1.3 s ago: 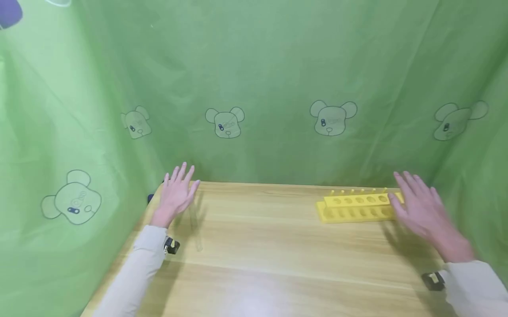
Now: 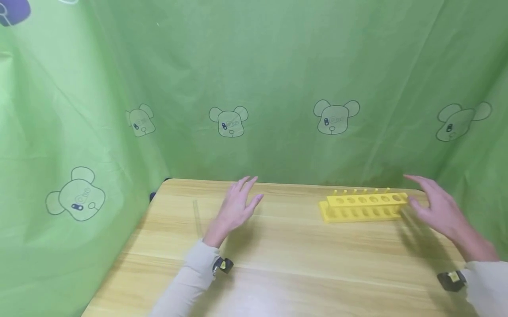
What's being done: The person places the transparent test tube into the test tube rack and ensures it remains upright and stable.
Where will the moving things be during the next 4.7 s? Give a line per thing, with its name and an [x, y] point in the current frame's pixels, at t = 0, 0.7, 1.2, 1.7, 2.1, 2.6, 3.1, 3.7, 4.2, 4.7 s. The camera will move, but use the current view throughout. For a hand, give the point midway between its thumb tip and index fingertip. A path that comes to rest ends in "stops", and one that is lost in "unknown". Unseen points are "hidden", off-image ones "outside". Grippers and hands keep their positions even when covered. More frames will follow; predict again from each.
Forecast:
left hand: [271, 185] [306, 192] [328, 197] [343, 198] [351, 199] [358, 199] [359, 200] [359, 201] [358, 201] [354, 200]
right hand: [417, 184] [413, 190] [410, 193] [407, 196] [405, 197] [401, 197] [398, 199] [397, 199] [398, 199] [394, 200]

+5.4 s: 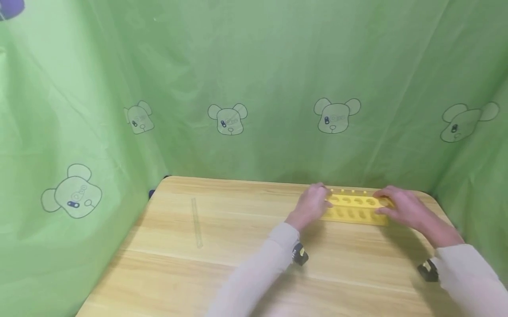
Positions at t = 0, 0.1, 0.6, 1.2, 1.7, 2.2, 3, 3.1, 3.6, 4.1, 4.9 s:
yellow test tube rack: [350, 208] [347, 207] [339, 207] [324, 205] [309, 205] [300, 203] [290, 202] [289, 201] [286, 200] stops
left hand: [343, 200] [341, 200] [332, 199] [316, 198] [303, 197] [294, 196] [284, 194] [283, 193] [281, 193] stops
right hand: [384, 203] [382, 203] [373, 203] [357, 202] [343, 201] [332, 200] [321, 198] unknown

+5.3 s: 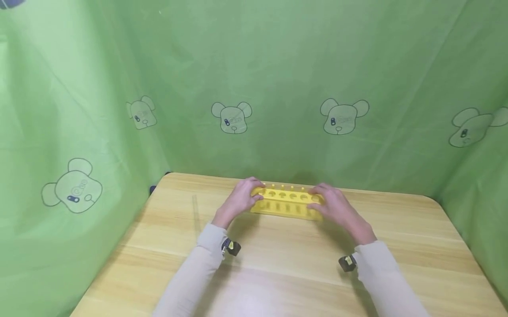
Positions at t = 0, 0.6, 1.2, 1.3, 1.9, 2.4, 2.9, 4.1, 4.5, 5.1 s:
left hand: [277, 192] [262, 188] [246, 191] [244, 192] [229, 193] [219, 195] [212, 198] [210, 208] [212, 215] [211, 217]

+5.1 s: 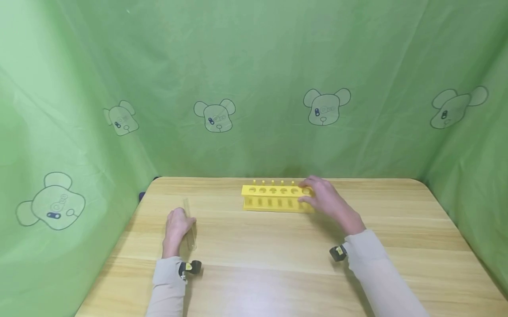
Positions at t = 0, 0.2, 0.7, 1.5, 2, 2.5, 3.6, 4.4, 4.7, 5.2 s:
transparent test tube: [189, 222] [189, 222] [188, 222] [183, 208] [182, 203] [180, 198] [173, 184] [176, 181] [178, 180] [179, 176]
left hand: [203, 219] [203, 218] [200, 214] [197, 202] [195, 196] [194, 192] [190, 184] [192, 182] [192, 182] [196, 179]

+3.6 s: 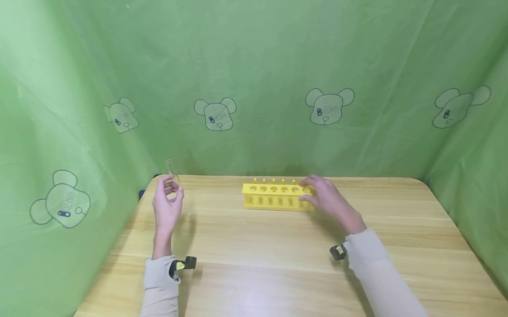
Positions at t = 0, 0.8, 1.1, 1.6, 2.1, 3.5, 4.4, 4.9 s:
transparent test tube: [175, 186] [176, 183] [177, 183] [179, 180] [185, 177] [213, 170] [227, 168] [237, 166]
left hand: [191, 182] [193, 180] [193, 181] [197, 178] [205, 175] [231, 167] [243, 163] [252, 163]

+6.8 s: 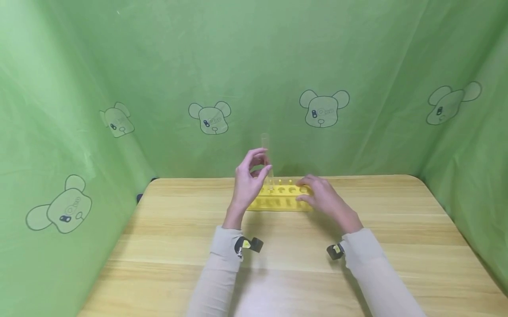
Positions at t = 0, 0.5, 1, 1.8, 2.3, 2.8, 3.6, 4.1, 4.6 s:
transparent test tube: [268, 162] [272, 164] [276, 164] [280, 167] [282, 169] [283, 171] [282, 175] stops
left hand: [280, 159] [286, 161] [289, 161] [293, 163] [295, 165] [294, 168] [294, 172] stops

